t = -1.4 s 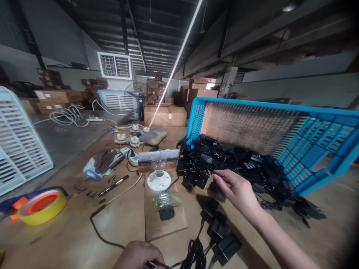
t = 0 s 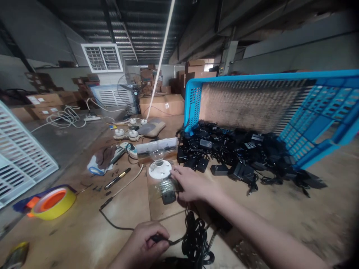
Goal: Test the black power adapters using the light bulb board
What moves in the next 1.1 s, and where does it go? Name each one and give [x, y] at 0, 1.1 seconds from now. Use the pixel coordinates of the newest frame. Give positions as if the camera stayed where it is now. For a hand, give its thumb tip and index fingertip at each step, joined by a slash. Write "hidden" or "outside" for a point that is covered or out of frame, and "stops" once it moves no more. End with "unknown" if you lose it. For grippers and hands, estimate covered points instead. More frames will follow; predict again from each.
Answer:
black power adapter: [178, 186] [171, 205]
left hand: [167, 242]/[168, 242] [163, 254]/[166, 251]
right hand: [182, 197]/[171, 174] [174, 222]/[166, 189]

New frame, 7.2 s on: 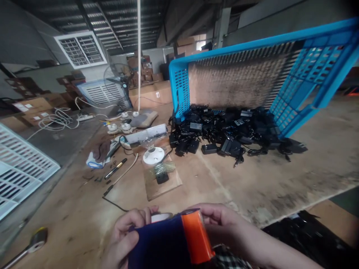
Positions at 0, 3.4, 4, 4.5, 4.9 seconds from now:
orange and blue tape dispenser with yellow roll: [165, 241] hidden hidden [52, 223] [2, 253]
strip of clear tape: hidden [220, 209] [207, 186] [196, 164] [185, 145]
right hand: [193, 231]/[181, 222] [226, 197]/[224, 202] unknown

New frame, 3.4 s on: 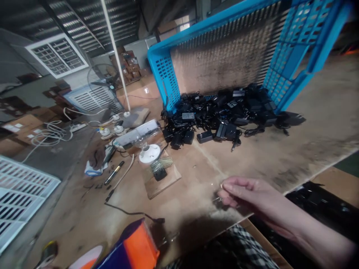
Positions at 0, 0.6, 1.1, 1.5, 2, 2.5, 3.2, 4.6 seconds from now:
orange and blue tape dispenser with yellow roll: hidden hidden [54, 238] outside hidden hidden hidden hidden
strip of clear tape: [217, 198] [198, 178] [181, 158] [164, 139] [304, 198] outside outside outside

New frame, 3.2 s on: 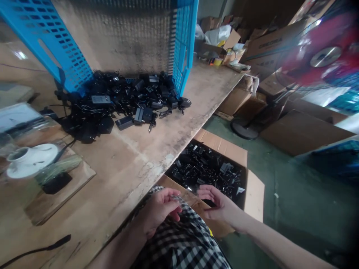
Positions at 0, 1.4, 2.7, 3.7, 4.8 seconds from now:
strip of clear tape: [190, 198] [176, 225] [188, 225] [235, 203] [220, 217]
black cable with yellow tag: [211, 232] hidden [218, 232] [224, 245] [224, 245]
left hand: [183, 202]/[181, 195] [172, 227]/[177, 213] [170, 223]/[175, 211] [206, 220]/[198, 219] [220, 222]/[212, 224]
right hand: [204, 217]/[200, 190] outside/[192, 219] [207, 215]/[208, 213] [242, 191]/[242, 189] [230, 200]/[227, 198]

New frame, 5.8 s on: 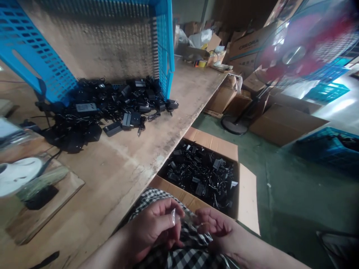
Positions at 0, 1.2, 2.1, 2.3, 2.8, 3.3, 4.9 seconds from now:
strip of clear tape: [184, 217] [195, 229] [193, 229] [190, 232] [194, 231] [191, 240] hidden
black cable with yellow tag: [210, 235] [210, 235] [210, 235] [210, 235] [213, 238] [217, 233] [207, 218]
left hand: [186, 218]/[183, 217] [181, 256]/[181, 246] [188, 234]/[187, 232] [184, 239]/[183, 232] [185, 241]/[182, 238] [185, 247]/[181, 244] [170, 239]/[174, 249]
right hand: [216, 260]/[200, 223] [209, 207]/[211, 209] [200, 211]/[203, 211] [200, 218]/[202, 218] [201, 229]/[202, 222] [208, 230]/[205, 218] [207, 212]/[204, 204]

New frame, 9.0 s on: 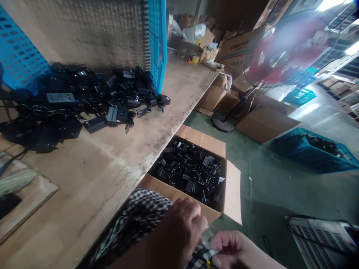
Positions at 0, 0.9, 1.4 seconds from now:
left hand: [197, 235]/[200, 231] [208, 249]/[208, 248] [176, 228]/[172, 232]

